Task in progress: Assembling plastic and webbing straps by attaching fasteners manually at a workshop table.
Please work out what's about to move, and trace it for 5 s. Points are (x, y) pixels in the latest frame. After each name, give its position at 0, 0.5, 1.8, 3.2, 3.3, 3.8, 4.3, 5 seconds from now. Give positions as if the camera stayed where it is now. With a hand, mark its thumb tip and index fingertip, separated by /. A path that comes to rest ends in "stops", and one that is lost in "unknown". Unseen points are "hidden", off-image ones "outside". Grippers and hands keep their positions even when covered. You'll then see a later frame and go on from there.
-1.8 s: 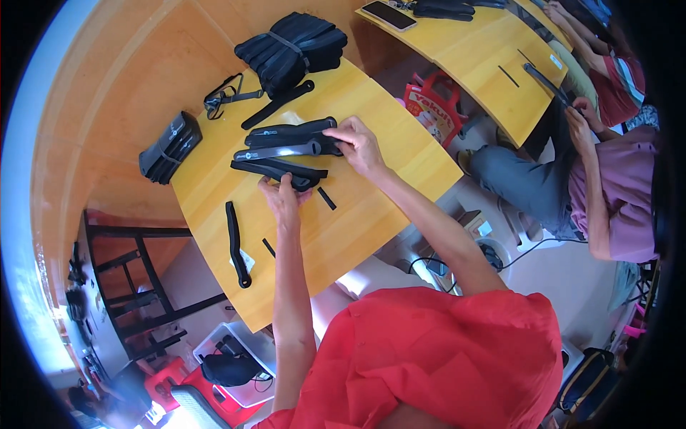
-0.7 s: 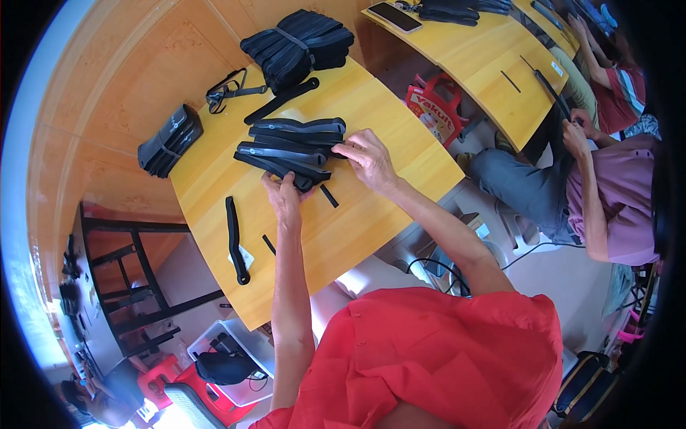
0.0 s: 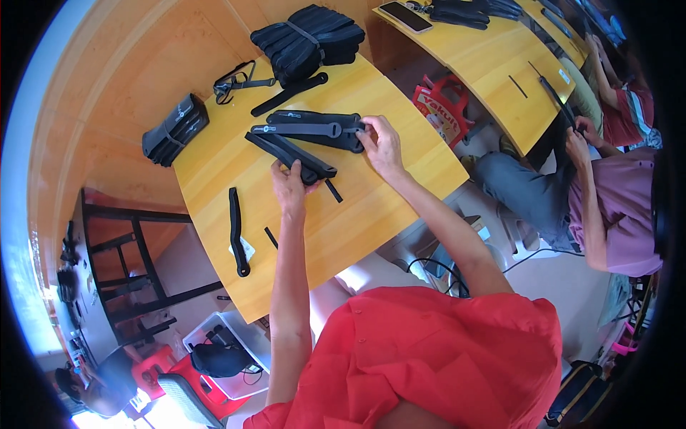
left hand: (298, 159)/(286, 159) (294, 166)/(287, 164) (288, 160)/(296, 161) (297, 144)/(300, 145) (297, 145)/(299, 144) (293, 147)/(297, 145) (289, 147)/(295, 145) (285, 147)/(295, 147)
right hand: (359, 136)/(361, 124) (328, 154)/(329, 145) (313, 168)/(313, 158) (326, 167)/(311, 154) (332, 165)/(324, 140) (353, 172)/(334, 160) (354, 186)/(341, 178) (355, 171)/(344, 157)

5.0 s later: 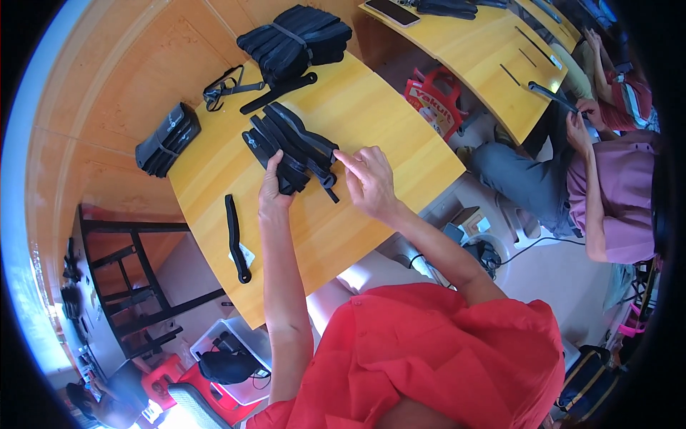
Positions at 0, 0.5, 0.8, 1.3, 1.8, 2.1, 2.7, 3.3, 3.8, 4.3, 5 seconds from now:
bunch of black webbing straps: (289, 146) (291, 145) (290, 145) (302, 112) (283, 119) (282, 120) (268, 135) stops
thin stack of black straps: (234, 238) (234, 238) (234, 238) (234, 238) (234, 238) (234, 238) (234, 238) (232, 240) (304, 296) (329, 331) (303, 306)
left hand: (279, 149)/(289, 149) (280, 148)/(287, 147) (291, 145)/(295, 142) (329, 120)/(319, 116) (310, 144)/(311, 154) (304, 151)/(272, 115) (293, 165)/(255, 139) (239, 259)/(238, 260) (288, 320)/(287, 309) (311, 365)/(323, 334) (269, 342)/(275, 323)
right hand: (351, 169)/(339, 156) (334, 115)/(327, 101) (319, 127)/(315, 138) (335, 121)/(328, 111) (297, 85)/(298, 76) (305, 79)/(304, 77) (319, 103)/(321, 99) (364, 150)/(360, 151) (328, 289)/(325, 270) (350, 309)/(355, 312) (334, 251)/(341, 260)

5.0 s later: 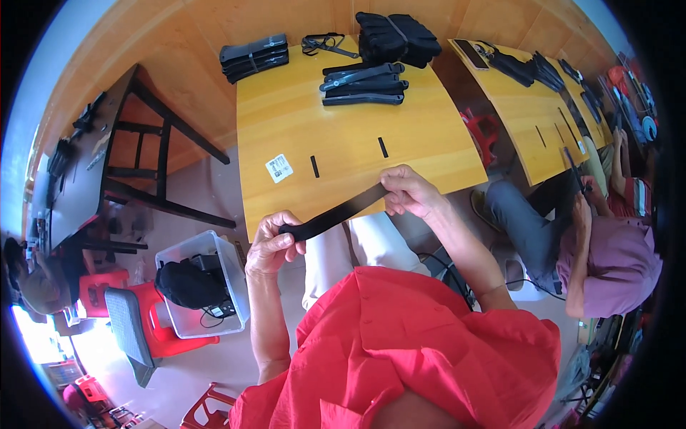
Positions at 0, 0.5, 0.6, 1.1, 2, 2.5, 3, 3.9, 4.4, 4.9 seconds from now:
thin stack of black straps: (337, 214) (318, 174) (315, 171) (325, 168) (321, 172) (320, 174) (315, 178) (328, 172) (331, 167) (345, 171)
left hand: (286, 236)/(298, 223) (321, 191)/(343, 184) (327, 188)/(346, 181) (345, 194)/(352, 177) (356, 201)/(354, 182) (352, 200)/(350, 183) (354, 203)/(347, 186) (361, 209)/(357, 186) (360, 207)/(356, 185) (357, 210)/(365, 192)
right hand: (385, 176)/(385, 189) (351, 201)/(354, 180) (352, 208)/(352, 183) (380, 210)/(374, 201) (382, 208)/(376, 198) (381, 211)/(373, 202) (377, 212)/(371, 201) (381, 213)/(379, 205) (377, 214)/(378, 210) (368, 217)/(373, 212)

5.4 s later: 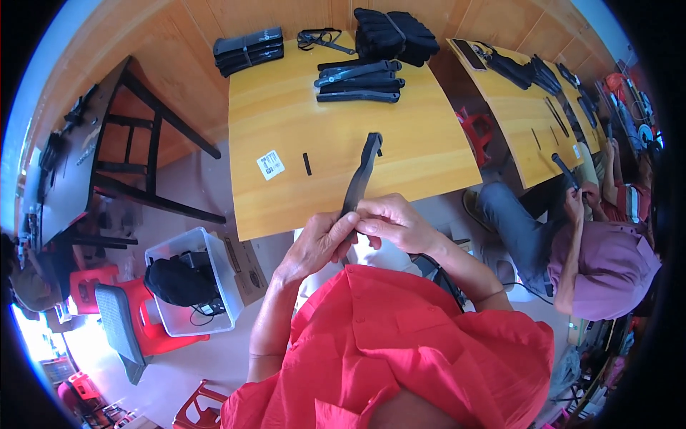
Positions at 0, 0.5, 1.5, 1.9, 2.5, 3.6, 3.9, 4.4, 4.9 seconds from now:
thin stack of black straps: (357, 188) (323, 216) (294, 269) (240, 203) (260, 185) stops
black strap with ring and logo: hidden (409, 164) (408, 191) (452, 155) (411, 195) (347, 184) (343, 161) (338, 146) (338, 148)
left hand: (353, 210)/(351, 240) (283, 230)/(274, 260) (254, 284)/(241, 302) (236, 236)/(249, 263) (255, 226)/(248, 230) (302, 194)/(306, 197) (299, 169)/(303, 171) (297, 154)/(295, 158) (297, 155)/(294, 158)
right hand: (360, 222)/(367, 229) (447, 143)/(455, 156) (409, 194)/(417, 200) (449, 157)/(449, 166) (408, 183)/(407, 196) (392, 170)/(395, 178) (386, 150)/(387, 155) (377, 135)/(378, 139) (378, 138)/(379, 141)

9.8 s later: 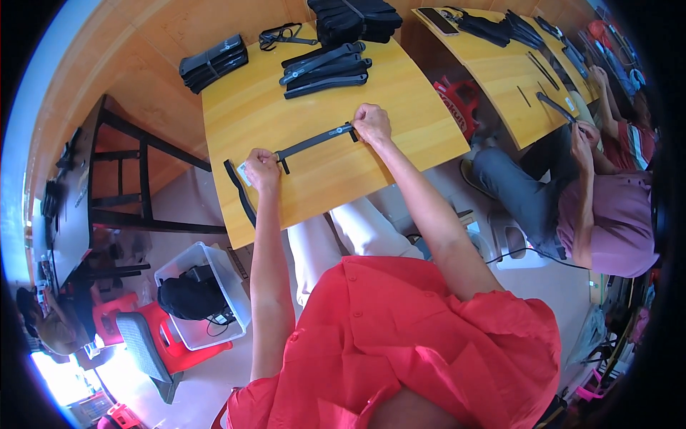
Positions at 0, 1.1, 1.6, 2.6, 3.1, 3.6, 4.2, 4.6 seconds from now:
thin stack of black straps: (242, 197) (242, 197) (242, 197) (242, 192) (287, 189) (317, 200) (251, 202) (251, 207)
black strap with ring and logo: (314, 140) (313, 141) (316, 137) (300, 146) stops
left hand: (272, 158)/(270, 157) (312, 171)/(288, 150) (314, 172)/(288, 150) (251, 212)/(240, 213) (281, 215)/(298, 210) (303, 223)/(333, 222) (275, 225)/(288, 215) (271, 223)/(283, 213)
right hand: (358, 124)/(356, 122) (316, 170)/(313, 141) (348, 152)/(352, 125) (376, 130)/(379, 124) (282, 179)/(284, 161) (299, 174)/(299, 165) (298, 199)/(290, 192) (296, 229)/(287, 225)

